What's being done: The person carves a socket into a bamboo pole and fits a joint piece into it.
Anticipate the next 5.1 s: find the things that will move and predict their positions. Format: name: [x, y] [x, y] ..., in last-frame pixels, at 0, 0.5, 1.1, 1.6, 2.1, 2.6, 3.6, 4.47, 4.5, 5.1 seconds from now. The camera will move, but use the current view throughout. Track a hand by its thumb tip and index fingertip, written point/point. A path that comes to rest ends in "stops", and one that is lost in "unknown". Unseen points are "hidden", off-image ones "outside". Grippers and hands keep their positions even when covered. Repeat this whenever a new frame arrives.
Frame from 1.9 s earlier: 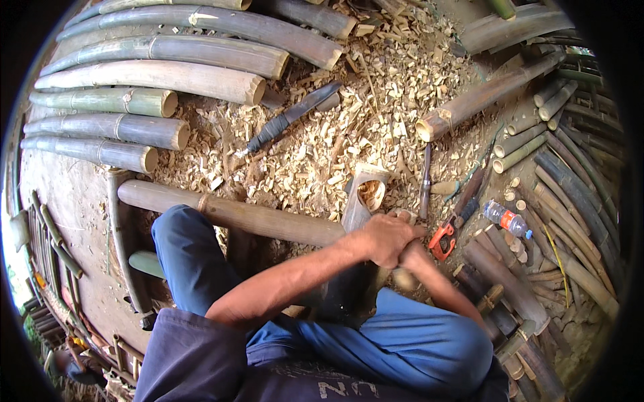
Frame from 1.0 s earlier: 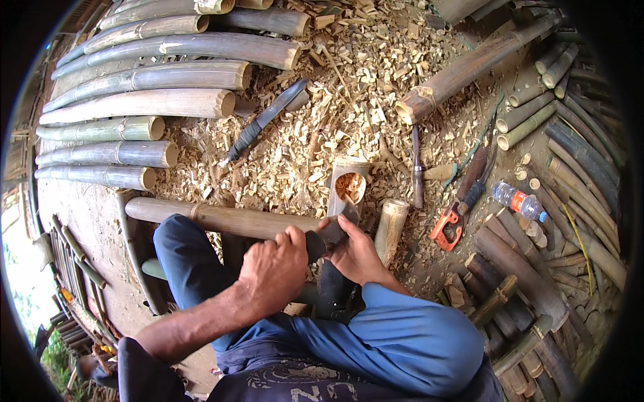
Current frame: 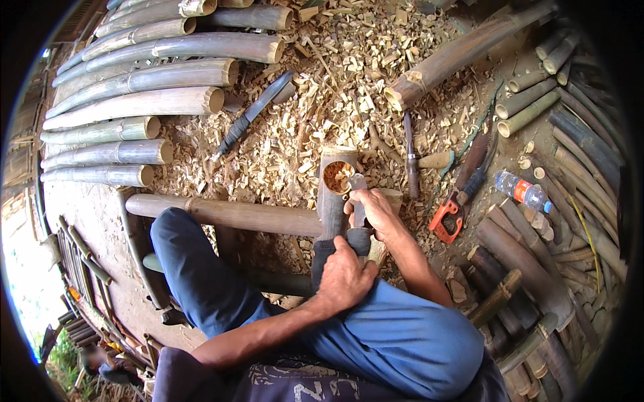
carving knife with black-wrapped wooden handle: [358, 231] [300, 221] hidden hidden [413, 129] [404, 231] [354, 190] [403, 217] [405, 218] [301, 239]
left hand: [371, 263]/[343, 251] [297, 246]/[278, 240] [323, 203]/[321, 201] [384, 222]/[434, 196] [390, 163]/[368, 112] [394, 234]/[409, 179] [402, 207]/[404, 139] [394, 219]/[401, 152] [393, 222]/[402, 154] [279, 259]/[276, 236]
right hand: [354, 194]/[347, 208] [310, 190]/[310, 194] [350, 173]/[323, 169] [382, 192]/[388, 180] [356, 145]/[360, 145] [375, 217]/[371, 208] [399, 190]/[397, 177] [379, 209]/[373, 186] [376, 211]/[370, 185] [327, 216]/[314, 219]

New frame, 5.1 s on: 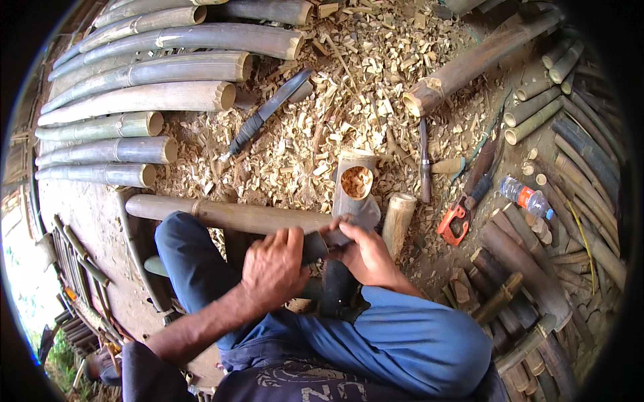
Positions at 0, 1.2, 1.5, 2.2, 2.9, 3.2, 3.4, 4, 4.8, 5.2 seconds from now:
carving knife with black-wrapped wooden handle: [320, 244] [453, 190] [452, 164] [454, 174] stops
long thick brown bamboo pole: [481, 58] [481, 58] [481, 58] [540, 73] [542, 128] [572, 145] [578, 177] hidden [595, 290] [549, 336]
left hand: [297, 264]/[295, 241] [372, 234]/[369, 189] [364, 213]/[359, 182] [383, 171]/[381, 166] [378, 264]/[362, 217] [371, 258]/[361, 216] [387, 240]/[383, 180] unknown
right hand: [349, 221]/[334, 223] [445, 166]/[452, 171] [444, 155]/[460, 148] [438, 107]/[449, 109] [493, 124]/[476, 117] [529, 153]/[517, 132] [561, 187]/[561, 155] [541, 268]/[598, 200] unknown

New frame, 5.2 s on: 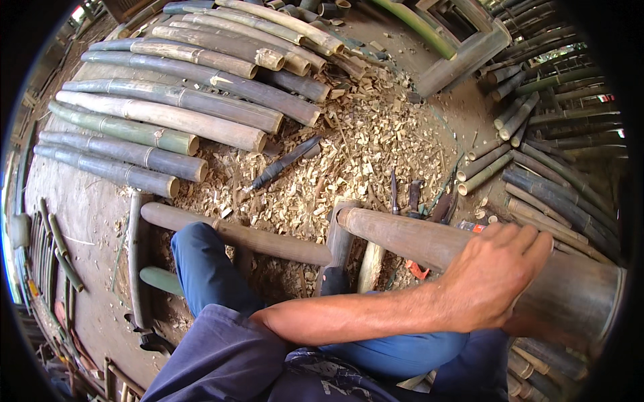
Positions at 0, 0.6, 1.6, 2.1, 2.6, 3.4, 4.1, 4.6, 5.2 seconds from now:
carving knife with black-wrapped wooden handle: [415, 199] [415, 199] [415, 199] [415, 199] [415, 199] [415, 199] [390, 250] [354, 253] [411, 235]
long thick brown bamboo pole: [503, 271] [487, 286] [556, 218] [471, 134] [408, 8] [526, 162] [532, 189] [530, 192] [536, 182]
left hand: [506, 291]/[533, 244] [498, 307]/[536, 252] [489, 294]/[534, 226] [434, 279]/[456, 207] [355, 205]/[369, 163] [455, 290]/[481, 212] [447, 275]/[467, 224] [451, 278]/[472, 227] [445, 278]/[479, 206]
right hand: [538, 319]/[553, 254] [536, 311]/[547, 241] unknown

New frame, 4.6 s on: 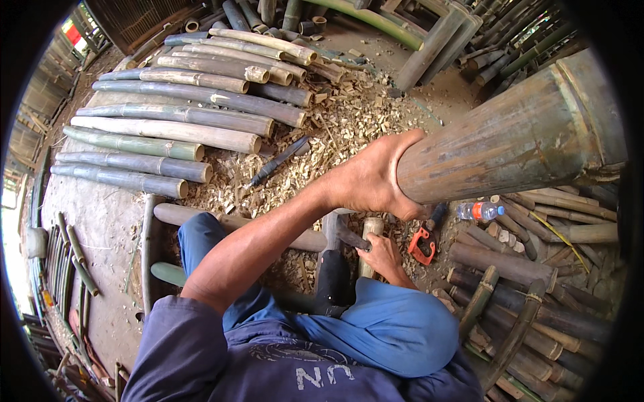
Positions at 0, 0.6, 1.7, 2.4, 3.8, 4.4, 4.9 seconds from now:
carving knife with black-wrapped wooden handle: [352, 238] [409, 218] [408, 193] [408, 193] [404, 205] [396, 178] [388, 155]
long thick brown bamboo pole: [508, 139] [513, 130] [502, 197] [434, 148] [433, 106] stops
left hand: [421, 213]/[431, 161] [418, 218]/[437, 144] [340, 254]/[345, 195] [318, 290]/[301, 262] [396, 249]/[405, 230] [376, 222]/[394, 200] [358, 182]/[352, 146]
right hand: [360, 247]/[369, 243] [405, 190]/[418, 187] [522, 177]/[536, 118] [428, 151]/[428, 150] [404, 202]/[400, 206] [375, 216]/[384, 211] [362, 175]/[361, 173]

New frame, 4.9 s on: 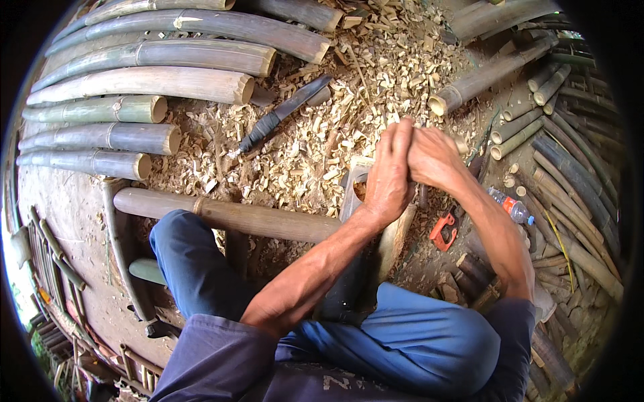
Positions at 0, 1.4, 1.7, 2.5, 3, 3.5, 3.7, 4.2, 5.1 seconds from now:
carving knife with black-wrapped wooden handle: [455, 146] [381, 209] [416, 251] [425, 243] [426, 246] [423, 248] [382, 253] [379, 254] [356, 245]
left hand: [402, 167]/[407, 118] [415, 231]/[439, 175] [403, 239]/[432, 199] [401, 234]/[425, 192] [403, 240]/[431, 186] [403, 241]/[429, 188] [383, 248]/[416, 219] [381, 248]/[412, 226] [345, 273]/[336, 218]
right hand: [405, 153]/[405, 150] [414, 225]/[407, 215] [396, 237]/[391, 213] [397, 224]/[393, 205] [388, 231]/[385, 211] [391, 232]/[387, 210] [375, 242]/[374, 218] [365, 235]/[369, 216] [379, 219]/[364, 220]

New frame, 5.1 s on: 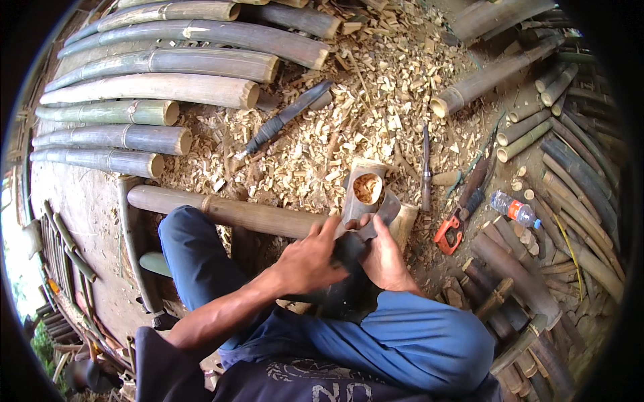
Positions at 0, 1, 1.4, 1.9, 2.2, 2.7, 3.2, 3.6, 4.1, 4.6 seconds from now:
carving knife with black-wrapped wooden handle: [352, 244] [351, 241] [382, 240] [328, 217] [360, 199] [348, 201] [337, 202] [345, 236] [364, 237] [321, 211]
left hand: [342, 272]/[334, 218] [346, 268]/[323, 249] [398, 267]/[369, 256] [319, 242]/[303, 234] [342, 215]/[333, 208] [381, 218]/[381, 221] [305, 211]/[303, 196] [336, 259]/[319, 256] [366, 266]/[344, 257] [301, 226]/[296, 215]
right hand: [376, 219]/[361, 220] [363, 209]/[351, 218] [373, 204]/[369, 213] [338, 190]/[338, 195] [366, 181]/[356, 186] [387, 190]/[372, 183] [352, 197]/[340, 201] [357, 210]/[350, 221] [367, 211]/[363, 219] [344, 190]/[330, 197]

